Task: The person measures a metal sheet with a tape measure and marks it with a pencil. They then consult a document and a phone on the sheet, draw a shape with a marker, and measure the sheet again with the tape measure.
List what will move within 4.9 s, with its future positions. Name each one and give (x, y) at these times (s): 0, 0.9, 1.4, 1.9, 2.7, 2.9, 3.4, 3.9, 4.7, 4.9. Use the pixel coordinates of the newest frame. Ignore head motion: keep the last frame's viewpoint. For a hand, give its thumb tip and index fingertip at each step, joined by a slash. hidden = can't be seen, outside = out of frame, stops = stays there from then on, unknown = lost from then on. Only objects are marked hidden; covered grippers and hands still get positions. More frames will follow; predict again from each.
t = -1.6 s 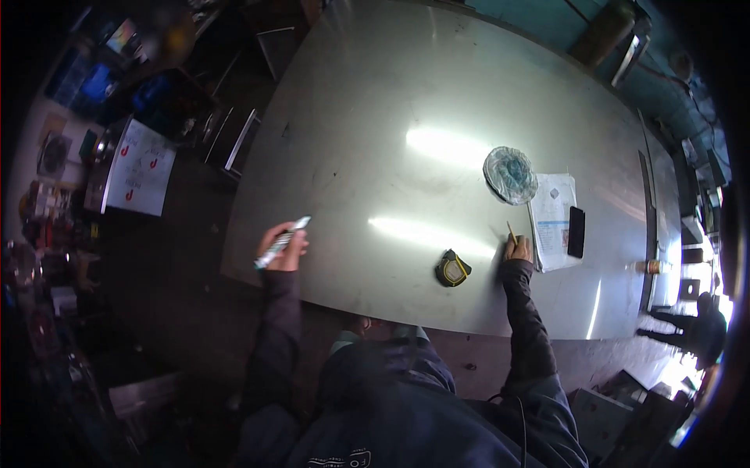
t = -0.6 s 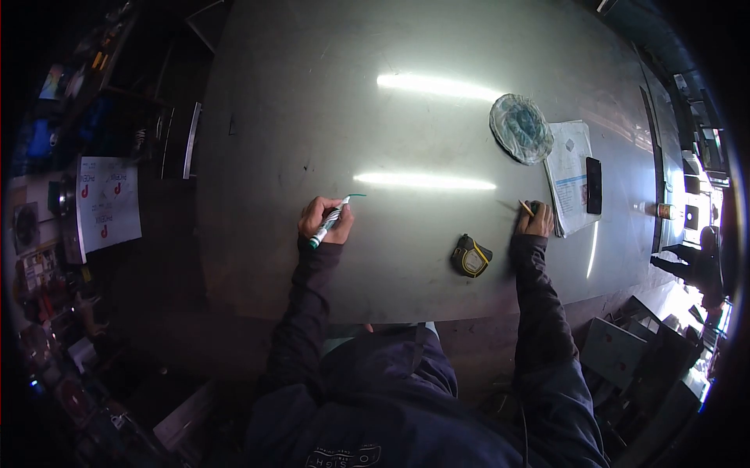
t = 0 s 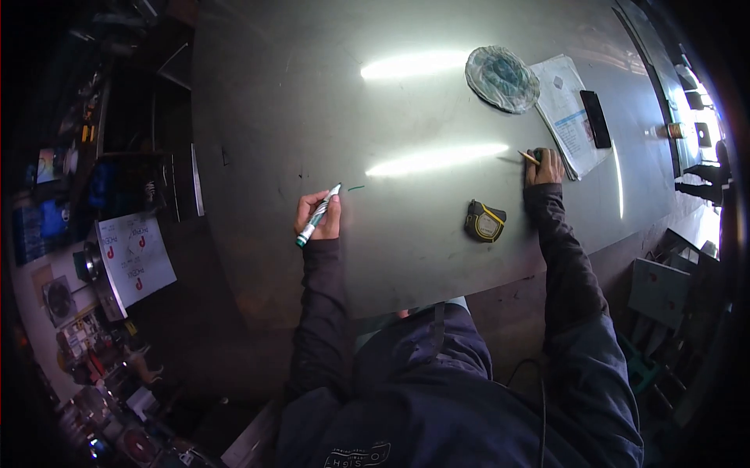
green and white marker: (318, 215) (339, 235) (338, 238) (324, 239) (318, 223) (310, 202) (294, 145) (296, 137) (283, 338) (316, 385)
left hand: (335, 196)/(326, 196) (348, 211)/(338, 214) (349, 213)/(338, 215) (336, 214)/(327, 217) (329, 200)/(320, 204) (324, 181)/(315, 186) (311, 128)/(302, 134) (313, 122)/(306, 128) (284, 313)/(287, 304) (316, 340)/(319, 338)

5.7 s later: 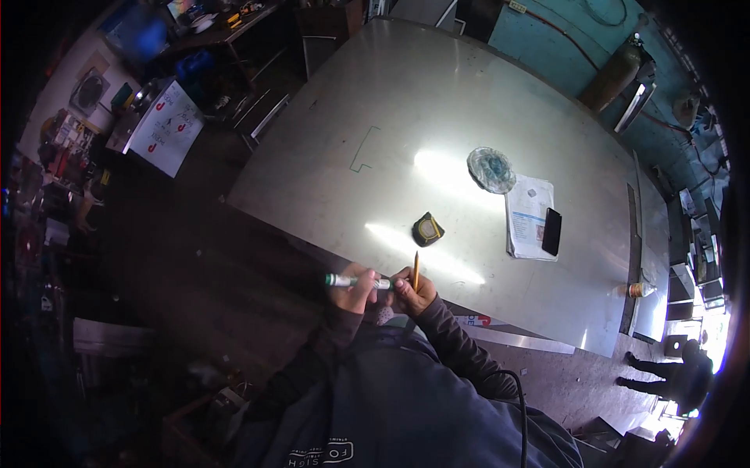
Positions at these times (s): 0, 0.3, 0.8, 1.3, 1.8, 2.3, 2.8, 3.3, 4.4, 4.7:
green and white marker: (356, 282) (381, 261) (505, 220) (536, 189) (531, 186) (513, 220) (533, 228) (536, 241) stops
yellow pencil: (416, 271) (427, 258) hidden hidden hidden hidden hidden hidden (307, 328) (318, 305)
left hand: (369, 268)/(372, 280) (392, 263)/(395, 265) (341, 278)/(342, 264) (326, 276)/(327, 281) (260, 344)/(254, 343) (305, 298)/(305, 298) (302, 304)/(302, 304) (316, 300)/(316, 299) (313, 320)/(314, 318) (318, 277)/(316, 276)
right hand: (396, 280)/(391, 280) (416, 262)/(413, 277) (499, 236)/(500, 231) (456, 217)/(465, 204) (534, 199)/(542, 184) (504, 232)/(516, 216) (521, 239)/(535, 228) (497, 246)/(512, 226) (445, 237)/(454, 205) (411, 251)/(410, 215)

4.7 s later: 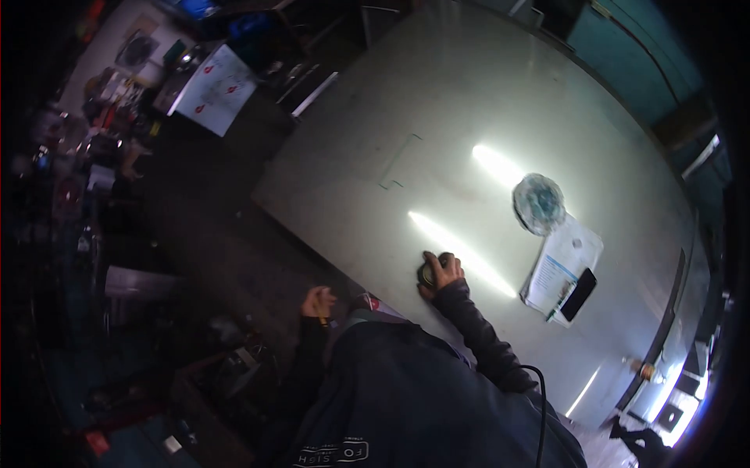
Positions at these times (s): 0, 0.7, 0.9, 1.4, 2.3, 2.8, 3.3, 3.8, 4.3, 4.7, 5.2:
yellow pencil: (321, 316) (311, 255) (303, 238) (280, 192) (280, 192) (281, 195) stops
black and yellow tape measure: (432, 271) (327, 269) (353, 267) (422, 285) stops
left hand: (326, 290)/(325, 286) (321, 268)/(331, 251) (316, 243)/(321, 234) (292, 185)/(291, 172) (289, 184)/(291, 174) (289, 182)/(290, 178) (284, 182)/(285, 181) (287, 184)/(289, 164) stops
right hand: (422, 287)/(429, 250) (312, 278)/(330, 241) (337, 275)/(356, 244) (408, 281)/(435, 281) unknown

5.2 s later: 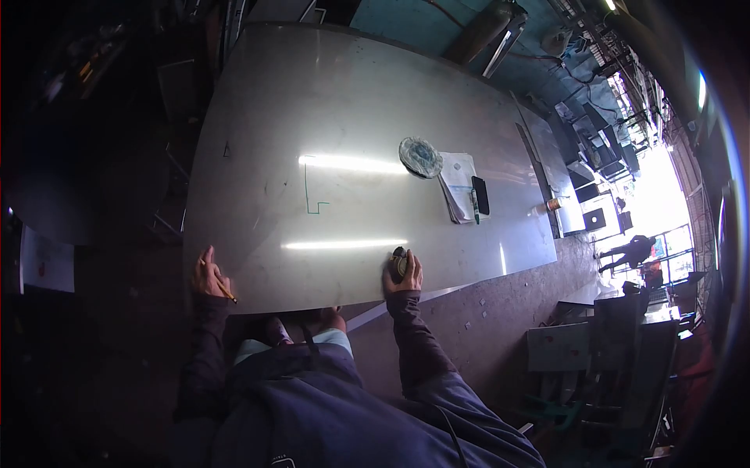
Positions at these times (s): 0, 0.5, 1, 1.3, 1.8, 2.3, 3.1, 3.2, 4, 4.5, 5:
yellow pencil: (223, 287) (224, 288) (277, 309) (246, 313) (224, 303) (202, 292) (196, 290) (182, 291) (178, 311) stops
black and yellow tape measure: (398, 263) (397, 264) (310, 312) (305, 318) (353, 284) stops
left hand: (217, 276)/(210, 248) (219, 274)/(215, 254) (297, 309)/(290, 294) (264, 312)/(257, 303) (193, 279)/(187, 279) (203, 267)/(207, 257) (208, 265)/(210, 259) (192, 269)/(190, 264) (188, 297)/(182, 295) stops
right hand: (389, 271)/(411, 250) (389, 271)/(412, 251) (305, 326)/(301, 290) (308, 336)/(293, 299) (354, 299)/(341, 274) (345, 294)/(344, 275) stops

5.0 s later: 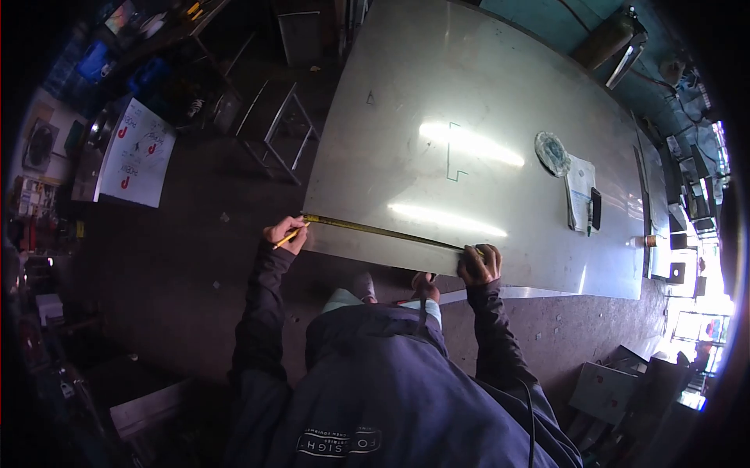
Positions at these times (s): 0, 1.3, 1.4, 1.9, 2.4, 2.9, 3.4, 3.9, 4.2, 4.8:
yellow pencil: (289, 236) (289, 235) (285, 235) (328, 204) (335, 206) (338, 210) (362, 207) (390, 206) (385, 188) (399, 212)
left hand: (303, 229)/(298, 225) (304, 226)/(299, 225) (301, 224)/(298, 221) (336, 188)/(332, 172) (343, 190)/(339, 174) (346, 188)/(364, 195) (371, 189)/(392, 190) (404, 183)/(423, 208) (396, 161)/(427, 171) (413, 197)/(446, 164)
right hand: (466, 262)/(470, 248) (466, 263)/(471, 247) (466, 264)/(472, 247) (467, 258)/(497, 241) (472, 261)/(500, 244) (471, 260)/(498, 243) (468, 259)/(497, 241) (513, 237)/(498, 225) (465, 269)/(437, 277) (442, 260)/(425, 252)

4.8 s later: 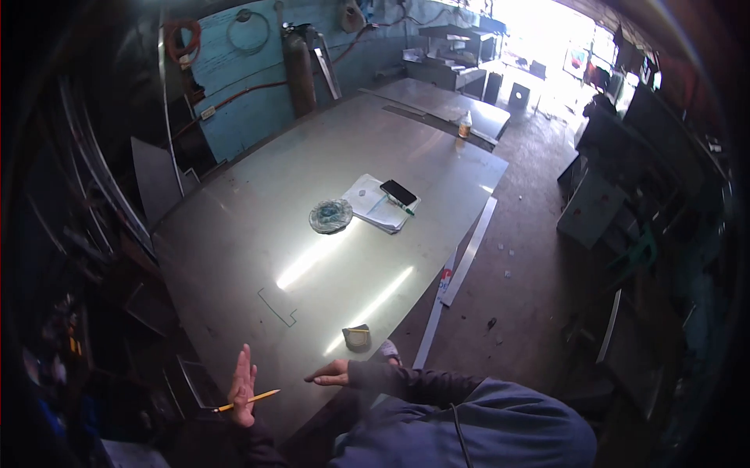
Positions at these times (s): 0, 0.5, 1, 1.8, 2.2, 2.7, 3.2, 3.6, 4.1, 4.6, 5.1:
yellow pencil: (247, 400) (307, 430) (318, 429) (286, 430) (280, 426) (280, 425) (280, 423) stops
left hand: (240, 389)/(242, 352) (320, 421)/(314, 376) (329, 419)/(319, 371) (292, 419)/(320, 401) (285, 417)/(313, 398) unknown
right hand: (317, 383)/(313, 385) (344, 329)/(340, 314) (367, 317)/(365, 301) stops

